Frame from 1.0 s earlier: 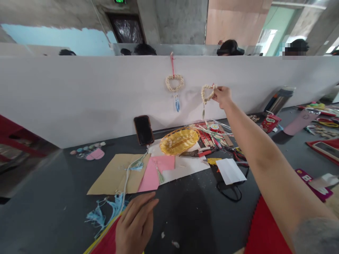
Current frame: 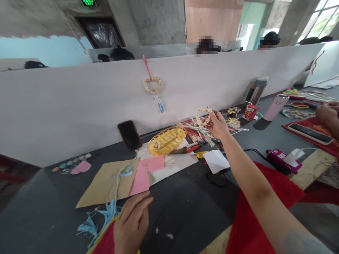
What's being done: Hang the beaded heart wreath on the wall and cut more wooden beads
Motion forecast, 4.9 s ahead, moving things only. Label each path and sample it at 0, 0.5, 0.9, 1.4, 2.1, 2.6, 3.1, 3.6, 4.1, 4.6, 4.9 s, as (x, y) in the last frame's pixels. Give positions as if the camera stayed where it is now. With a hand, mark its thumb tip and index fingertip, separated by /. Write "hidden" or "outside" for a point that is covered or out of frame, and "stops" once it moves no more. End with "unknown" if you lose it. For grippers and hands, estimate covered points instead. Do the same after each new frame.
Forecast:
beaded heart wreath with green tassel: (204, 117) (203, 118) (201, 119) (191, 98) (181, 89) (180, 89) (183, 91) (215, 105) (225, 116) (222, 121) (222, 121)
left hand: (144, 203)/(153, 200) (145, 201)/(153, 198) (145, 202)/(154, 199) (143, 202)/(152, 199) (140, 205)/(150, 201) (140, 205)/(150, 201) (141, 204)/(151, 201) (146, 201)/(151, 195) (148, 197)/(152, 191) (147, 199)/(152, 193) (149, 201)/(155, 195)
right hand: (210, 111)/(211, 112) (205, 120)/(209, 116) (204, 120)/(209, 118) (192, 98)/(197, 96) (183, 91)/(186, 85) (183, 91)/(186, 88) (186, 93)/(190, 92) (216, 105)/(221, 104) (227, 112)/(227, 113) (225, 112)/(225, 112) (208, 140)/(207, 137)

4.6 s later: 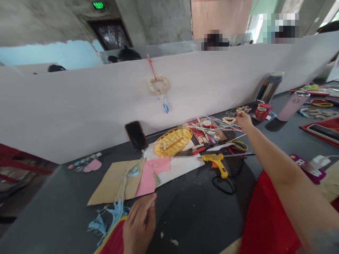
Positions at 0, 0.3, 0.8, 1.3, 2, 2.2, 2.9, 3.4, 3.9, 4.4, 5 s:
beaded heart wreath with green tassel: (229, 121) (229, 121) (229, 121) (229, 121) (229, 119) (228, 121) (197, 144) (202, 151) stops
left hand: (152, 203)/(157, 197) (153, 206)/(160, 200) (169, 201)/(162, 217) (170, 208)/(166, 216) unknown
right hand: (233, 111)/(234, 111) (215, 143)/(214, 139) (201, 189)/(199, 187) (199, 197)/(213, 198) (228, 121)/(230, 119) (229, 122)/(229, 122) (200, 157)/(199, 151) (207, 145)/(205, 144) (205, 149)/(206, 149) (207, 147)/(207, 146) (205, 150)/(205, 149)

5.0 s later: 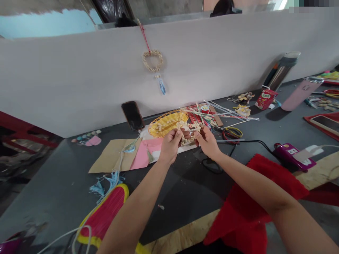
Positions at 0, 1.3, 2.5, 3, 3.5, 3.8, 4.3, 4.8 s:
beaded heart wreath with green tassel: (189, 133) (190, 133) (230, 110) (228, 113) stops
right hand: (195, 132)/(196, 132) (196, 129)/(197, 128) (233, 106)/(233, 108) (240, 108)/(239, 105) (210, 142)/(211, 135) (206, 150)/(216, 155) (212, 145)/(221, 156) (211, 143)/(211, 139)

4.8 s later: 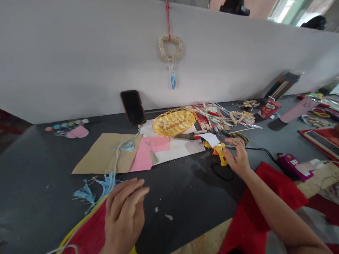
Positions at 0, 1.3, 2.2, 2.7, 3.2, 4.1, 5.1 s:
small white paper sheet: (210, 139) (202, 111) (202, 115) stops
left hand: (140, 193)/(148, 192) (145, 196)/(153, 187) (160, 198)/(151, 206) (147, 202)/(152, 209) (167, 171)/(183, 158) (187, 165)/(203, 155) (171, 198)/(172, 201)
right hand: (226, 148)/(226, 144) (200, 114)/(202, 112) unknown

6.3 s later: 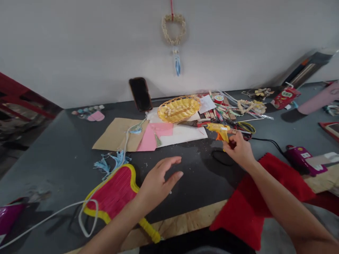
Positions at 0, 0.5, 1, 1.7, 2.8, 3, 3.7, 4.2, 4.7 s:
left hand: (180, 171)/(181, 160) (197, 140)/(195, 131) (192, 150)/(192, 143) (181, 156)/(181, 149) (145, 151)/(145, 143) (155, 149)/(155, 139) (166, 110)/(170, 107) (169, 110)/(173, 107) (173, 113)/(175, 110)
right hand: (224, 142)/(228, 135) (225, 142)/(226, 134) (223, 142)/(224, 134) (223, 142)/(223, 135) (223, 142)/(224, 140) (224, 142)/(224, 139) (226, 141)/(223, 140) stops

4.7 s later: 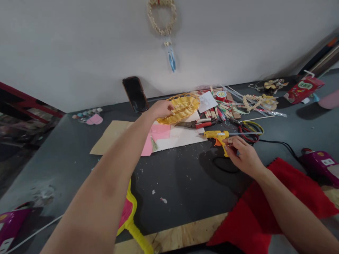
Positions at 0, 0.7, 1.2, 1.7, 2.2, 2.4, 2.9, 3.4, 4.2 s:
thin wooden stick: (258, 118) (258, 118) (258, 118) (258, 118) (251, 120) (248, 118) (215, 142) (178, 177) (160, 188)
left hand: (170, 113)/(173, 110) (170, 114)/(173, 111) (170, 121)/(172, 117) (158, 186)/(164, 174) (156, 194)/(163, 183) (155, 191)/(163, 183) (167, 195)/(176, 178) (163, 188)/(168, 177) (145, 202)/(147, 191)
right hand: (227, 147)/(226, 147) (228, 146)/(228, 149) (244, 137)/(239, 134) (281, 112)/(275, 106) (263, 120)/(256, 117) (264, 120)/(258, 119) (225, 143)/(220, 140) (192, 176)/(193, 172) (210, 124)/(208, 122)

